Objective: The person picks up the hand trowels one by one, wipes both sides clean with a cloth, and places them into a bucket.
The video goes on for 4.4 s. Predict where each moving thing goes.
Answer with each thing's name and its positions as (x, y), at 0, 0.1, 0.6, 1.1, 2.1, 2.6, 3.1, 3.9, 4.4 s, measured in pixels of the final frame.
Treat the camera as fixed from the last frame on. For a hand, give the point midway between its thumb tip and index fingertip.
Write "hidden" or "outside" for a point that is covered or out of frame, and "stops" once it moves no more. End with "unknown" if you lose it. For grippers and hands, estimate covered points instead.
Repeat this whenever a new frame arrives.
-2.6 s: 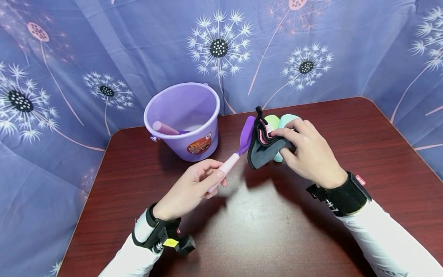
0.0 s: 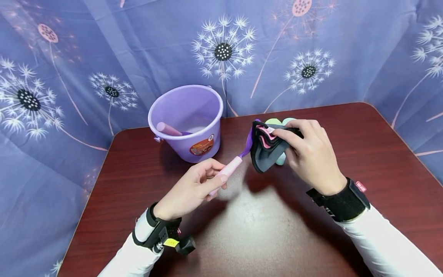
purple trowel with pink handle: (239, 158) (238, 158) (235, 153) (210, 129) (175, 113) (171, 125) (171, 129) (181, 132) (181, 132)
folded gray and pink cloth: (269, 145) (270, 143) (274, 139) (277, 145) (283, 151) (283, 154) (283, 154) (290, 150) (293, 148)
left hand: (229, 177) (229, 176) (223, 172) (200, 151) (168, 112) (168, 117) (167, 118) (173, 108) (225, 117)
right hand: (286, 136) (287, 135) (292, 136) (295, 142) (302, 149) (303, 151) (303, 152) (311, 148) (316, 146)

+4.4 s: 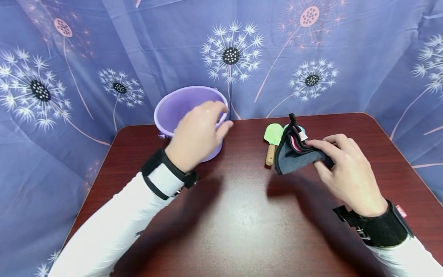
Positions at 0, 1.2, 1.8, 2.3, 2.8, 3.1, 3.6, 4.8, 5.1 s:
folded gray and pink cloth: (296, 152) (301, 149) (299, 151) (297, 152) (293, 154) (287, 154) (266, 156) (252, 162) (259, 157)
green trowel with wooden handle: (272, 143) (273, 143) (268, 143) (260, 138) (253, 141) (248, 145) (234, 151) (233, 164) (231, 162)
left hand: (232, 118) (273, 148) (269, 154) (257, 145) (247, 147) (241, 152) (226, 158) (222, 174) (222, 172)
right hand: (317, 151) (323, 149) (321, 150) (318, 151) (314, 152) (307, 151) (280, 152) (266, 155) (273, 150)

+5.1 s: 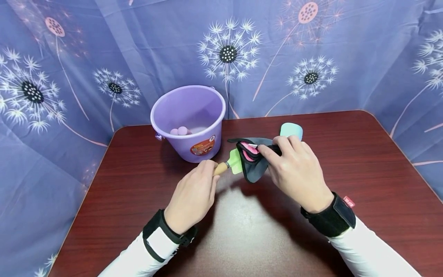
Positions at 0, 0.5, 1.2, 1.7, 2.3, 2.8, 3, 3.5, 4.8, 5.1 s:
folded gray and pink cloth: (257, 158) (264, 149) (255, 156) (253, 163) (255, 162) (266, 152) (268, 151) (261, 154) (253, 170) (256, 168)
green trowel with wooden handle: (228, 164) (227, 159) (229, 156) (232, 159) (230, 158) (229, 156) (228, 155) (226, 152) (232, 161) (232, 163)
left hand: (219, 174) (219, 169) (221, 168) (224, 170) (222, 168) (219, 167) (218, 166) (218, 164) (223, 171) (223, 174)
right hand: (271, 150) (280, 145) (270, 152) (263, 159) (267, 156) (279, 145) (280, 145) (275, 150) (266, 164) (267, 161)

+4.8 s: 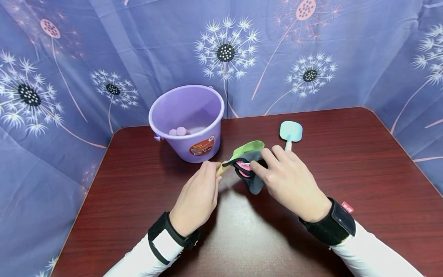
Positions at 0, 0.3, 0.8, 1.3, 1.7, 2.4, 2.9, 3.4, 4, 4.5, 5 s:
folded gray and pink cloth: (253, 170) (255, 168) (257, 159) (268, 148) (271, 145) (260, 159) (253, 166) (253, 169) (265, 157) (270, 154) (263, 157)
right hand: (265, 164) (266, 160) (270, 153) (276, 145) (284, 142) (270, 156) (264, 162) (262, 162) (276, 150) (281, 148) (276, 154)

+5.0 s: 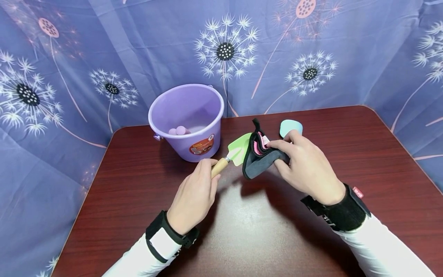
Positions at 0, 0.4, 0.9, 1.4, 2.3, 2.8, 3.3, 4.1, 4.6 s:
folded gray and pink cloth: (263, 155) (258, 161) (252, 167) (249, 170) (271, 151) (281, 141) (274, 142) (247, 164) (252, 158)
right hand: (276, 152) (271, 156) (264, 162) (260, 163) (282, 144) (294, 136) (291, 136) (259, 156) (265, 150)

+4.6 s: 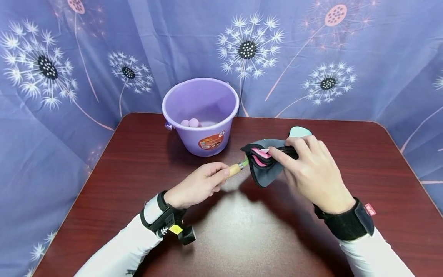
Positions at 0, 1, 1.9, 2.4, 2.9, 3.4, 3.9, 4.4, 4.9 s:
folded gray and pink cloth: (267, 160) (285, 145) (269, 158) (263, 165) (268, 164) (280, 155) (287, 148) (289, 144) (277, 152)
green trowel with wooden handle: (242, 165) (243, 160) (243, 160) (243, 159) (240, 156) (244, 160) (245, 162) (244, 160) (240, 155)
right hand: (282, 153) (305, 143) (284, 155) (279, 159) (281, 157) (294, 147) (304, 140) (305, 139) (290, 147)

